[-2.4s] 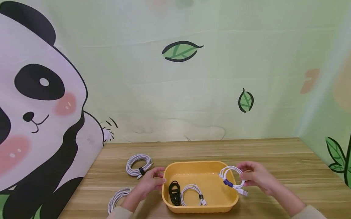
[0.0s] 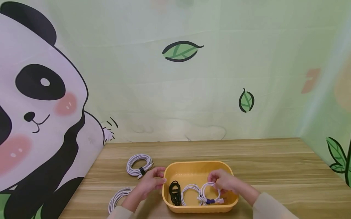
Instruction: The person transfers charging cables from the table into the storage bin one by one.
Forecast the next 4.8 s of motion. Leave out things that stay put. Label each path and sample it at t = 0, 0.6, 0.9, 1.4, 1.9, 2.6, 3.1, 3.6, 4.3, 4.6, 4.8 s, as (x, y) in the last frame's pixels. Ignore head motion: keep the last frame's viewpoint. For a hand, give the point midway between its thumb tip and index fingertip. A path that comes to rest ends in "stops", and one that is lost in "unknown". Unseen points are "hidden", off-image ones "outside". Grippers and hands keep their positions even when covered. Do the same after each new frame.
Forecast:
right hand: (208, 180) (208, 183) (208, 184) (210, 186) (207, 184) (210, 174) (216, 168) (220, 165) (224, 165) stops

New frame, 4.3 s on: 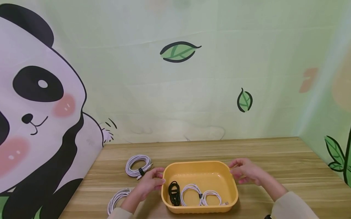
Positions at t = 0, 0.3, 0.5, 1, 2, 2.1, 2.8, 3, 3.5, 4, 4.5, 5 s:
left hand: (165, 170) (165, 170) (165, 170) (165, 170) (165, 170) (165, 170) (165, 169) (165, 169) (163, 167) (159, 165) (153, 162) (146, 161)

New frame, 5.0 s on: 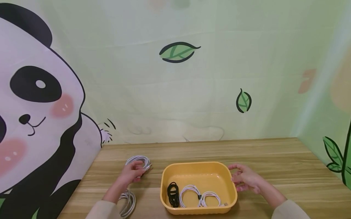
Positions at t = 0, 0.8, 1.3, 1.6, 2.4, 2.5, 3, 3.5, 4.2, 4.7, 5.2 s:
left hand: (144, 162) (138, 162) (135, 162) (133, 163) (130, 165) (130, 165) (129, 164) (129, 164) (129, 165) (130, 165) (133, 166)

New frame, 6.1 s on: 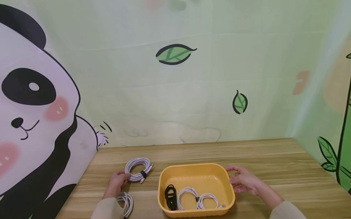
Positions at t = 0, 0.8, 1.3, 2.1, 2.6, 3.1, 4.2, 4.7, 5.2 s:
large white coiled cable with black strap: (138, 170) (140, 170) (141, 169) (141, 170) (143, 171) (144, 168) (158, 159) (166, 161) (173, 164)
left hand: (130, 169) (133, 168) (133, 167) (133, 166) (134, 166) (135, 164) (147, 156) (154, 157) (161, 159)

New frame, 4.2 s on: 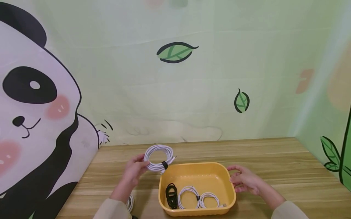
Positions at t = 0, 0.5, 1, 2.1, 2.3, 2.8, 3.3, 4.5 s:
large white coiled cable with black strap: (159, 158) (167, 160) (174, 163) (190, 173) (193, 173) (198, 176) (202, 178) (207, 182)
left hand: (148, 155) (155, 156) (162, 158) (177, 164) (179, 165) (184, 167) (188, 169) (192, 171)

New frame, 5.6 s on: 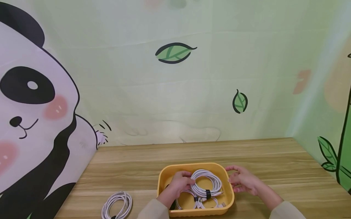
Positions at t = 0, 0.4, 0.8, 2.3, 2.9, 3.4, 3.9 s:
left hand: (191, 173) (191, 172) (188, 170) (178, 168) (170, 167) (162, 166) (152, 165)

